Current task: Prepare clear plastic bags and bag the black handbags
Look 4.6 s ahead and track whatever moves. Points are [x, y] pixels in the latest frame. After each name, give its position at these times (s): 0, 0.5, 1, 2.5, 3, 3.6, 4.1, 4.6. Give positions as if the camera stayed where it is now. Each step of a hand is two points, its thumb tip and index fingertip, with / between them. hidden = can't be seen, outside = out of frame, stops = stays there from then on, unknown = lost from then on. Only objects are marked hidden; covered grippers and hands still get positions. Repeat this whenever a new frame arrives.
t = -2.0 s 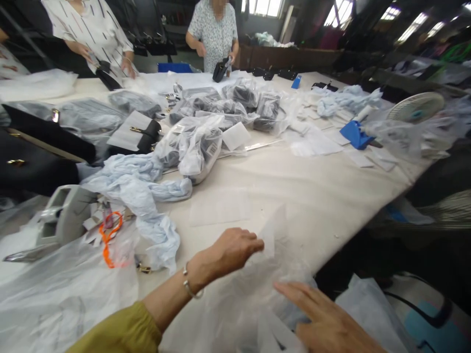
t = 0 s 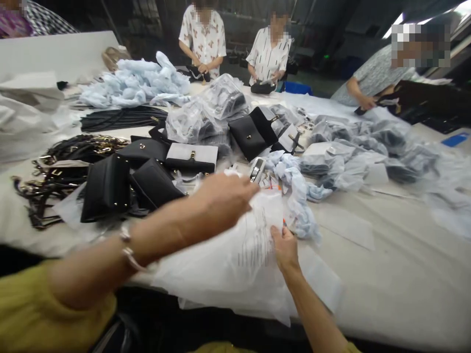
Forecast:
clear plastic bag with printed text: [228, 250] [240, 254] [238, 235] [239, 229] [247, 240] [254, 250] [256, 256] [253, 256]
left hand: [248, 209]/[252, 197] [241, 236]/[242, 217] [242, 226]/[246, 213] [212, 178]/[206, 178] [227, 204]/[221, 190] [246, 203]/[241, 194] [245, 204]/[242, 191] [236, 230]/[230, 213]
right hand: [272, 227]/[271, 225] [275, 232]/[277, 233] [247, 208]/[243, 204] [250, 205]/[255, 195] [300, 214]/[289, 206] [268, 299]/[261, 311] [281, 295]/[275, 300] [276, 317]/[274, 335]

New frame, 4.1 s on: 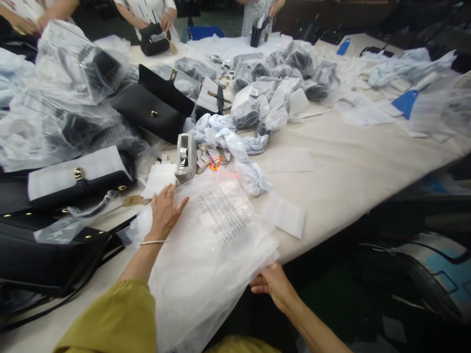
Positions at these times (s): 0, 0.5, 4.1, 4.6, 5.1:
clear plastic bag with printed text: [210, 250] [207, 253] [192, 235] stops
clear plastic packaging bag: hidden hidden [309, 103] [293, 139] [251, 230]
black handbag: hidden hidden [310, 113] [295, 149] [257, 241]
left hand: [186, 197]/[177, 185] [187, 232]/[172, 218] unknown
right hand: [252, 262]/[251, 267] [250, 291]/[255, 305] [328, 74]/[320, 82] unknown

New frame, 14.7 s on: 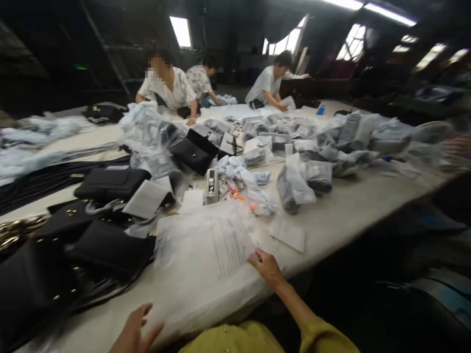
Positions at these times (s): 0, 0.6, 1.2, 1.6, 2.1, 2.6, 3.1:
clear plastic packaging bag: [206, 260] [225, 261] [230, 254] [239, 252] [227, 256] [220, 262] [224, 264]
right hand: [249, 258]/[252, 262] [271, 259]/[269, 251] [240, 272]/[232, 253] [239, 269]/[233, 251] [234, 244]/[232, 228] [236, 237]/[235, 224] [214, 237]/[211, 223]

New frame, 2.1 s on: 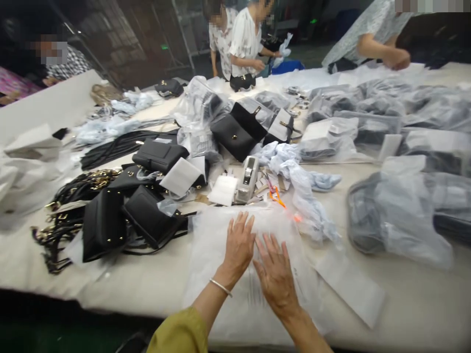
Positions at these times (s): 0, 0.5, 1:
clear plastic packaging bag: [247, 275] [238, 270] [242, 275]
left hand: [249, 234]/[251, 218] [199, 236]/[194, 223] [231, 249]/[227, 231]
right hand: [259, 262]/[260, 242] [264, 249]/[266, 232] [238, 238]/[237, 221]

